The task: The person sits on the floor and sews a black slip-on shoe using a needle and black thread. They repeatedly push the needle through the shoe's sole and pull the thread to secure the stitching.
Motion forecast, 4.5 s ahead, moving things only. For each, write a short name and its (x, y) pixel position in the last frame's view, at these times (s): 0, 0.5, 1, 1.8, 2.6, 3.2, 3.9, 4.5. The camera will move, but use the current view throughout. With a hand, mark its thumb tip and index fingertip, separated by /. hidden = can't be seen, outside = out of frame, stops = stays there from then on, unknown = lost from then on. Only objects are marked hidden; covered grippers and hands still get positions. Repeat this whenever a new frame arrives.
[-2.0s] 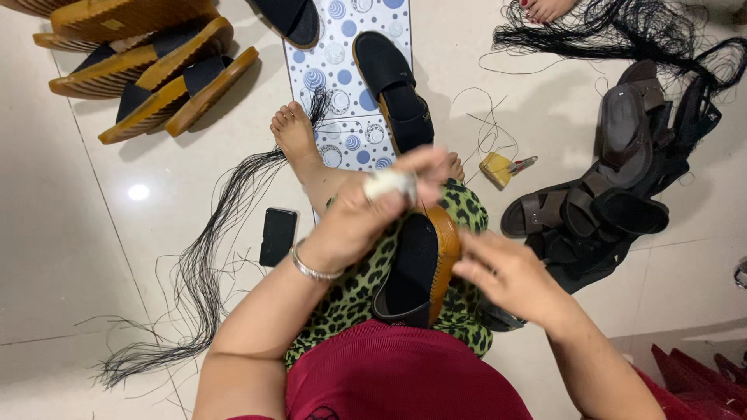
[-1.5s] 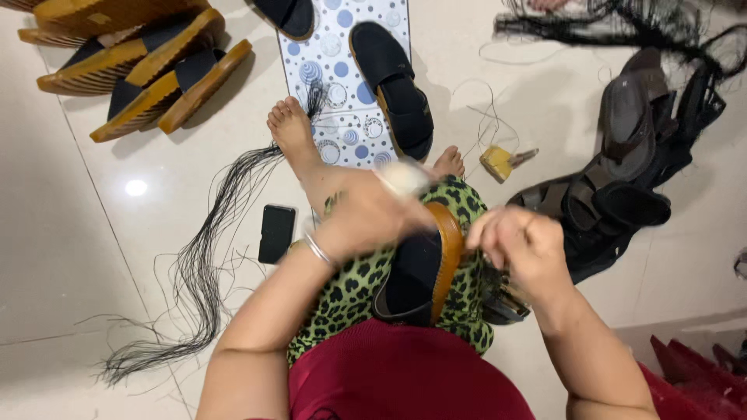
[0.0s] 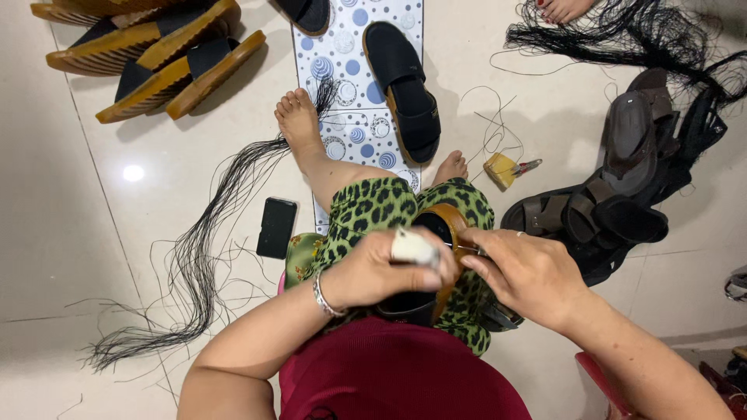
sewing awl needle: (469, 247) (481, 248) (493, 248) (458, 246) (493, 252) (483, 246) (520, 268) hidden
black sewing thread strand: hidden hidden hidden hidden hidden hidden (465, 264) (475, 225)
left hand: (444, 279)/(448, 271) (425, 235)/(429, 217) (430, 263)/(422, 270) (436, 251)/(426, 252) (435, 263)/(437, 239) (436, 259)/(433, 261) (416, 227)/(416, 204) (416, 248)/(425, 235)
right hand: (467, 258)/(463, 233) (539, 263)/(517, 233) (493, 263)/(473, 253) (481, 262)/(466, 243) (492, 265)/(474, 257) (473, 255)/(464, 247) (499, 271)/(491, 254) (522, 214)/(518, 212)

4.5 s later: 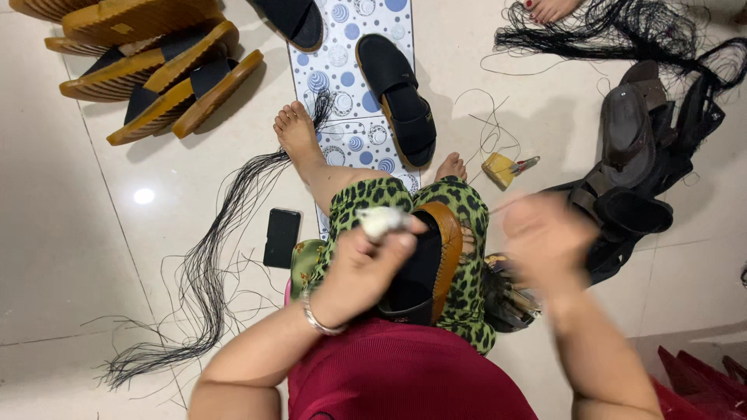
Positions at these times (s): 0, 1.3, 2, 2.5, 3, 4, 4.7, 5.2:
black slip-on shoe with tan sole: (423, 265) (423, 265) (419, 269) (425, 259) (437, 254) (441, 254) (437, 262) (438, 256)
sewing awl needle: hidden hidden hidden hidden (486, 273) (469, 273) (481, 275) (490, 277)
black sewing thread strand: (469, 219) (325, 202) (383, 279) (406, 266) hidden hidden hidden hidden
left hand: (412, 242)/(420, 230) (316, 205)/(318, 202) (343, 288)/(336, 280) (394, 264)/(368, 213) (439, 288)/(441, 218) (447, 285)/(444, 282) (422, 261)/(424, 242) (434, 282)/(422, 292)
right hand: (516, 208)/(512, 206) (460, 241)/(468, 205) (436, 268)/(457, 239) (482, 288)/(473, 261) (483, 284)/(459, 271) (469, 277)/(470, 269) (526, 294)/(502, 266) (491, 287)/(469, 276)

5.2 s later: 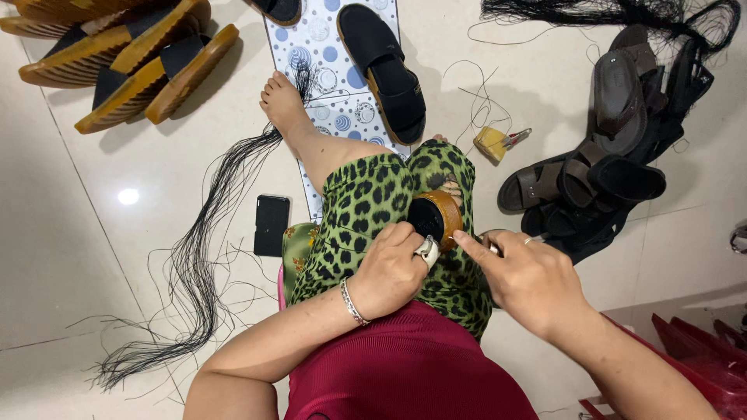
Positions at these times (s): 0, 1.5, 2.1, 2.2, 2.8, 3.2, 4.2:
sewing awl needle: (486, 243) (512, 251) (444, 274) hidden hidden hidden (474, 233)
black sewing thread strand: hidden (468, 239) (431, 261) (469, 229) (307, 170) (404, 220) hidden
left hand: (428, 253)/(416, 264) (430, 225)/(430, 211) (430, 258)/(431, 242) (413, 260)/(423, 243) (270, 138)/(311, 120) (374, 198)/(365, 188) (440, 258)/(435, 199)
right hand: (487, 253)/(464, 244) (493, 241)/(489, 236) (446, 254)/(443, 243) (515, 220)/(518, 221) (467, 260)/(457, 257) (496, 212)/(483, 244) (481, 245)/(461, 238)

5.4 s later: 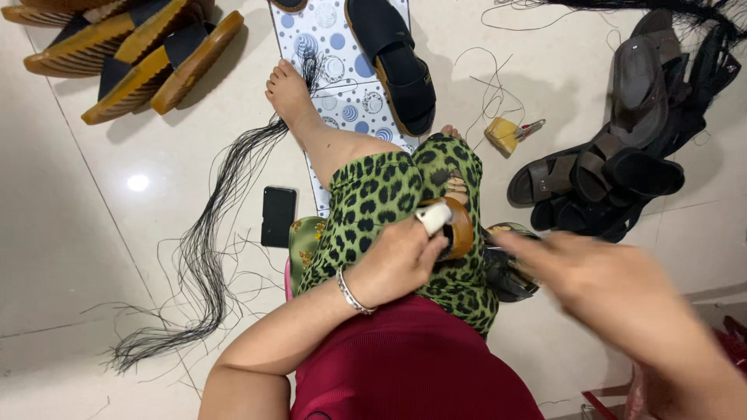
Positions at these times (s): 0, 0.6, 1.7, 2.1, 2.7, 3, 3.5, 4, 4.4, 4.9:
sewing awl needle: (496, 238) hidden hidden hidden (494, 231) (485, 232) (470, 234) (470, 236) (486, 235) (482, 237)
black sewing thread strand: hidden (448, 246) (422, 213) (293, 192) (400, 174) (403, 176) (375, 224) (438, 232) hidden hidden
left hand: (443, 243)/(441, 234) (442, 252)/(448, 227) (369, 160)/(395, 176) (251, 170)/(246, 186) (457, 258)/(442, 195) (456, 250)/(443, 191) (419, 244)/(388, 223) (440, 246)/(443, 238) (420, 226)/(429, 211) (437, 237)/(424, 233)
right hand: (541, 273)/(499, 235) (457, 260)/(446, 247) (515, 208)/(502, 243) (511, 249)/(496, 205) (509, 256)/(472, 228) (470, 235)/(471, 227) (470, 243)/(473, 230) (475, 243)/(473, 227) (523, 250)/(491, 218) (496, 251)/(466, 230)

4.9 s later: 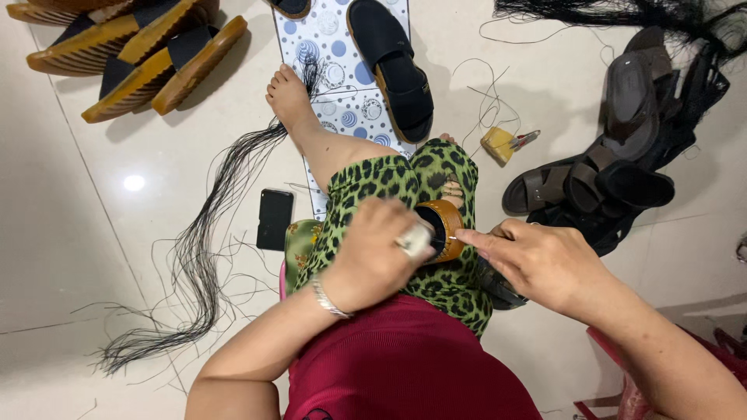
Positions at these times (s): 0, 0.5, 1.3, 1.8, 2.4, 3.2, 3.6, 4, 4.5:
black slip-on shoe with tan sole: (435, 232) (436, 222) (445, 237) (431, 239) (431, 239) (431, 239) (432, 252) (444, 241) (452, 246)
sewing awl needle: (476, 240) (490, 239) (515, 237) (477, 273) (494, 262) (527, 242) (517, 253) (510, 262) (502, 271)
left hand: (432, 239)/(419, 234) (441, 253)/(424, 260) (437, 234)/(430, 242) (432, 237)/(431, 209) (377, 212)/(402, 208) (361, 229)/(374, 221) (272, 207)/(255, 194) (363, 264)/(353, 258) (447, 280)/(444, 211)
right hand: (490, 255)/(461, 233) (475, 234)/(456, 222) (501, 249)/(495, 242) (450, 262)/(442, 249) (473, 230)/(470, 209) (477, 235)/(473, 216) (453, 254)/(459, 210) (458, 262)/(477, 231) (505, 287)/(488, 263)

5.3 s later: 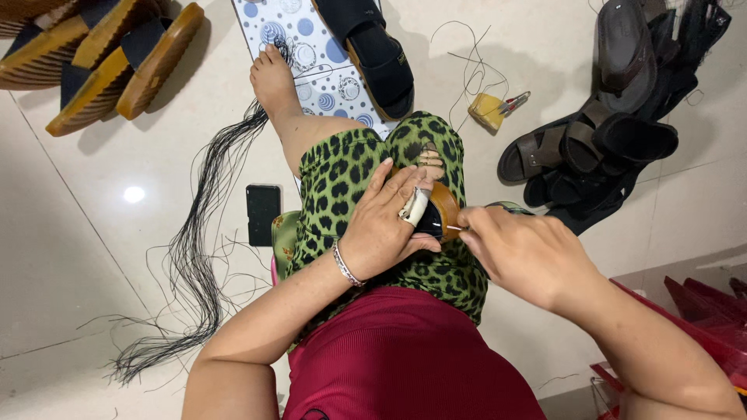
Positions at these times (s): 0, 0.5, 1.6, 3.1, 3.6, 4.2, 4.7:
sewing awl needle: (459, 228) (460, 227) hidden hidden hidden hidden (484, 227)
black sewing thread strand: hidden (434, 229) (456, 243) (442, 262) (401, 234) (397, 211) (392, 224)
left hand: (445, 250)/(431, 182) (437, 251)/(444, 236) (403, 213)/(405, 197) (432, 273)/(434, 276) (374, 256)/(391, 263) (319, 173)/(338, 167) (195, 176)/(190, 197)
right hand: (470, 240)/(466, 223) (468, 234)/(464, 219) (484, 252)/(481, 272) (439, 261)/(435, 250) (566, 180)/(576, 166) (518, 195)/(500, 230) (497, 255)/(467, 222)

